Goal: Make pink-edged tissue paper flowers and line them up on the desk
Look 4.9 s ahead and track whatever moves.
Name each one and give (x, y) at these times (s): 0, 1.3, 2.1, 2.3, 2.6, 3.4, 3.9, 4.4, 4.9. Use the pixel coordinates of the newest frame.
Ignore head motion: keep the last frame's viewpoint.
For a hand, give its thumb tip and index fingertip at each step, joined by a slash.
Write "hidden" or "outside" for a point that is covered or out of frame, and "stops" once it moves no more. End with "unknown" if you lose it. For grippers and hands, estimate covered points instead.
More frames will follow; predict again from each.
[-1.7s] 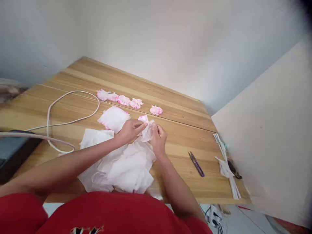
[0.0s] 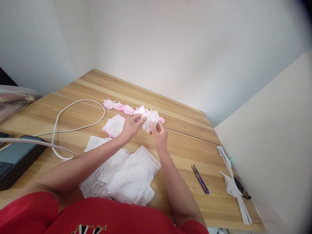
pink-edged tissue paper flower: (150, 120) (151, 121) (149, 123) (151, 125) (151, 127) (152, 120) (151, 121) (151, 126) (150, 125)
left hand: (147, 117)/(146, 122) (144, 115)/(149, 122) (148, 122)/(145, 125) (149, 123)/(146, 126) (150, 126)/(147, 128) (144, 120)/(151, 121) (143, 119)/(149, 119) (145, 121)/(150, 125) (146, 122)/(150, 124)

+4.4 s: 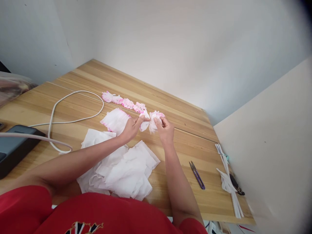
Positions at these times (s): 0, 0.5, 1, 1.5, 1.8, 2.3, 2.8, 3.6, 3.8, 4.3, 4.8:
pink-edged tissue paper flower: (151, 122) (150, 120) (148, 121) (149, 122) (148, 117) (149, 115) (147, 120) (145, 121) (146, 120) (149, 115) (150, 119)
left hand: (146, 115)/(150, 120) (146, 117)/(150, 119) (148, 123)/(151, 121) (146, 120)/(149, 119) (143, 119)/(147, 115) (148, 119)/(148, 115) (145, 118)/(147, 119) (144, 116)/(143, 122) (144, 115)/(143, 123) (140, 113)/(147, 115) (141, 113)/(147, 118)
right hand: (155, 119)/(155, 121) (156, 119)/(155, 119) (154, 120)/(151, 122) (165, 116)/(158, 118) (154, 119)/(153, 127) (146, 124)/(144, 126) (159, 117)/(163, 111) (150, 122)/(152, 128) (151, 120)/(149, 123) (149, 122)/(152, 115) (158, 119)/(157, 116)

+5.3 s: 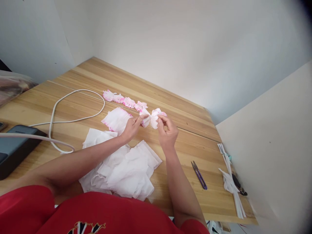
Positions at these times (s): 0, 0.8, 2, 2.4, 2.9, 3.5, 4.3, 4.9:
left hand: (144, 115)/(149, 117) (144, 115)/(147, 108) (154, 119)/(155, 109) (150, 114)/(150, 106) (144, 108)/(145, 100) (150, 115)/(152, 105) (152, 120)/(150, 125) (152, 121)/(149, 122)
right hand: (159, 120)/(156, 116) (158, 119)/(155, 120) (156, 122)/(151, 117) (153, 121)/(149, 115) (154, 123)/(150, 117) (153, 121)/(151, 121) (155, 121)/(155, 114) (157, 120)/(150, 119)

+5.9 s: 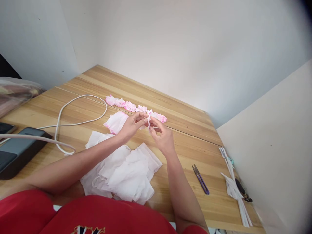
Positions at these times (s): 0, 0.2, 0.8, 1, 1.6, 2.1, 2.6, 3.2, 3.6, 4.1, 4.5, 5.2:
pink-edged tissue paper flower: (149, 119) (150, 119) (150, 120) (149, 122) (149, 123) (148, 121) (151, 121) (151, 128) stops
left hand: (149, 119)/(148, 118) (150, 121)/(149, 117) (150, 124)/(150, 117) (151, 125)/(149, 117) (149, 124)/(148, 116) (145, 122)/(144, 114) (151, 129)/(147, 121) (147, 127)/(145, 133) (145, 128)/(145, 133) (146, 129)/(144, 135) (144, 126)/(144, 133) (148, 132)/(146, 133)
right hand: (150, 128)/(149, 117) (150, 127)/(149, 116) (153, 127)/(149, 117) (150, 127)/(148, 117) (154, 125)/(151, 118) (155, 123)/(151, 119) (152, 128)/(148, 126) (152, 131)/(150, 132) (153, 130)/(151, 132) (152, 133)/(150, 137) (157, 129)/(154, 134) (152, 132)/(152, 138)

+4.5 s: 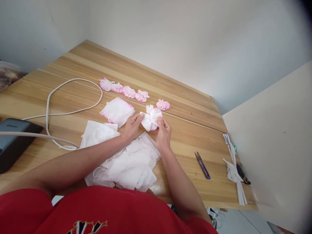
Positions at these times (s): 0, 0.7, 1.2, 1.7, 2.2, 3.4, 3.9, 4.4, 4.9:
left hand: (145, 114)/(145, 122) (150, 121)/(147, 122) (149, 117)/(147, 117) (150, 120)/(148, 117) (150, 118)/(148, 120) (144, 112)/(145, 122) (151, 121)/(149, 119) (148, 119)/(146, 119) (149, 121)/(148, 120)
right hand: (160, 118)/(156, 123) (154, 120)/(155, 127) (159, 118)/(156, 118) (154, 121)/(155, 129) (158, 119)/(155, 120) (149, 124)/(147, 123) (153, 121)/(151, 121) stops

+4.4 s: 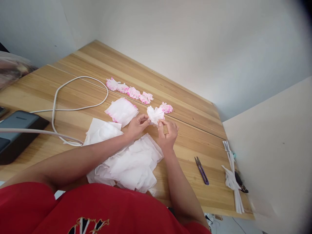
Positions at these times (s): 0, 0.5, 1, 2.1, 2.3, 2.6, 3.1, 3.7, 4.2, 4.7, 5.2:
left hand: (152, 120)/(150, 121) (152, 122)/(151, 122) (155, 121)/(151, 117) (152, 121)/(151, 122) (152, 119)/(149, 123) (150, 119)/(149, 122) (151, 120)/(151, 124) (148, 114)/(146, 121) (152, 120)/(151, 121) (152, 118)/(151, 119) (154, 124)/(153, 127)

